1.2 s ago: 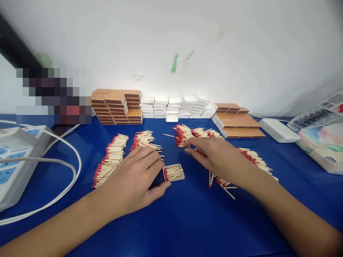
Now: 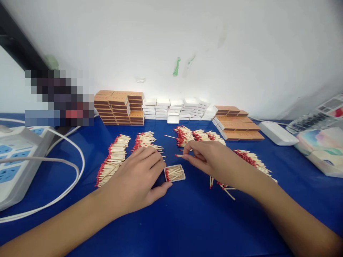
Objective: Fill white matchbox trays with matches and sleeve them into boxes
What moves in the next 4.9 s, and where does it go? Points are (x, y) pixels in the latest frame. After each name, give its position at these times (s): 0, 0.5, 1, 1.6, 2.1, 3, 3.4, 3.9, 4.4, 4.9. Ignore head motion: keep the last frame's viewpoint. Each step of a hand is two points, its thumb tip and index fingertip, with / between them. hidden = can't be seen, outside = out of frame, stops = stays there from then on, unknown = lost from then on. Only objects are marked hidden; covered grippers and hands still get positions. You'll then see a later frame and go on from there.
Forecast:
small bunch of red-tipped matches: (181, 156) (186, 150) (185, 151) (184, 152) (183, 154) (194, 153) (192, 154) (192, 155) (188, 157) (186, 159)
right hand: (184, 157)/(186, 159) (196, 149)/(195, 151) (192, 150)/(191, 153) (190, 152)/(190, 155) (186, 154)/(187, 156) (196, 154)/(196, 155) (197, 152)/(199, 158) (198, 156)/(191, 154) (190, 155)/(194, 159) (189, 159)/(193, 164)

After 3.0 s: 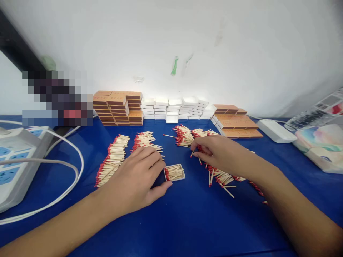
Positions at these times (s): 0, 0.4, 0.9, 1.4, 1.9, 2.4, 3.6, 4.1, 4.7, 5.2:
small bunch of red-tipped matches: (193, 152) (191, 153) (191, 154) (187, 156) (185, 158) (185, 155) (178, 162) (176, 168) (174, 170) hidden
right hand: (196, 153)/(195, 154) (196, 151)/(198, 157) (197, 155)/(190, 153) (189, 154)/(193, 158) (188, 158)/(192, 163) (186, 155)/(192, 161) (181, 161)/(185, 163) (185, 164)/(187, 167) (181, 169)/(186, 173) (177, 174)/(182, 179)

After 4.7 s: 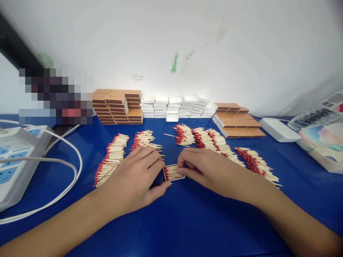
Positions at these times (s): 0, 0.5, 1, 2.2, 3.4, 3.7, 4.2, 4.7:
small bunch of red-tipped matches: hidden hidden hidden hidden (183, 148) (181, 150) (179, 154) (171, 169)
right hand: (181, 169)/(186, 173) (177, 174)/(182, 179) (181, 173)/(182, 180) (188, 148)/(187, 152) (188, 149)/(183, 151) (186, 150)/(181, 153) (183, 153)/(184, 156) (182, 171)/(181, 176)

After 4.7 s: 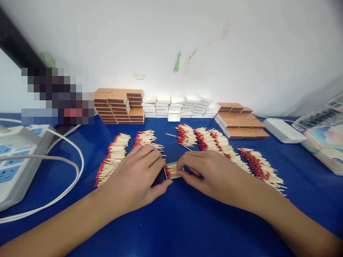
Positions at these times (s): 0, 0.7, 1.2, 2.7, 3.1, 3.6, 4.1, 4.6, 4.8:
small bunch of red-tipped matches: hidden hidden (187, 148) (174, 168) (174, 168) (175, 167) hidden hidden hidden
left hand: (170, 177)/(163, 170) (171, 179)/(165, 170) (170, 179)/(165, 171) (170, 177)/(164, 168) (170, 178)/(164, 170) (170, 177)/(165, 169) (169, 177)/(165, 169) (170, 179)/(166, 169) (171, 183)/(171, 163)
right hand: (184, 171)/(182, 176) (191, 148)/(188, 148) (194, 148)/(191, 149) (184, 168)/(184, 175) (184, 169)/(186, 174) (188, 168)/(187, 173) (182, 163)/(183, 166) (180, 167)/(178, 164) (183, 154)/(185, 157)

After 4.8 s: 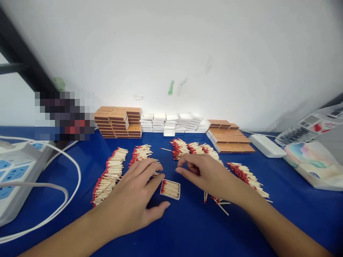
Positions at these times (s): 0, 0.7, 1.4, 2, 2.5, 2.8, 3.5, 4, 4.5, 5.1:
white matchbox tray: (170, 189) (170, 189) (172, 193) (170, 194) (158, 160) (158, 158) (160, 161) (162, 163) hidden hidden
brown matchbox sleeve: (135, 128) (135, 128) (135, 128) (134, 128) (176, 133) (176, 154) (175, 155) (174, 158) (163, 180) (225, 121)
left hand: (166, 198)/(167, 178) (165, 193)/(164, 184) (168, 200)/(167, 189) (167, 200)/(163, 190) (154, 167)/(149, 161) (154, 166)/(150, 155) (157, 169)/(154, 161) (159, 171)/(155, 160) (171, 200)/(159, 169) (161, 178)/(163, 167)
right hand: (178, 169)/(180, 172) (196, 144)/(199, 150) (148, 133)/(154, 137) (136, 130)/(140, 129) (179, 128)/(189, 140) (182, 149)/(189, 162) (182, 149)/(186, 162) (180, 151)/(179, 157) (169, 173)/(153, 166) (229, 118)/(228, 121)

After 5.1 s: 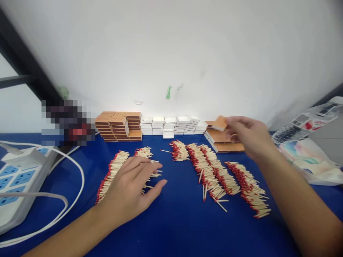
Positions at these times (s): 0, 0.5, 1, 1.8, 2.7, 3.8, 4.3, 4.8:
brown matchbox sleeve: (220, 124) (240, 125) (239, 125) hidden (229, 125) stops
white matchbox tray: (168, 134) (168, 134) (168, 134) (168, 134) (171, 139) (172, 185) stops
left hand: (162, 178)/(164, 167) (159, 176)/(162, 168) (160, 177)/(163, 168) (162, 181)/(163, 180) (158, 173)/(158, 163) (164, 189)/(164, 181) stops
right hand: (224, 121)/(224, 123) (236, 122)/(239, 122) (234, 126)/(238, 124) (231, 121)/(231, 122) (178, 140)/(180, 145) (182, 164)/(184, 167) (184, 166)/(188, 170) (186, 160)/(190, 165)

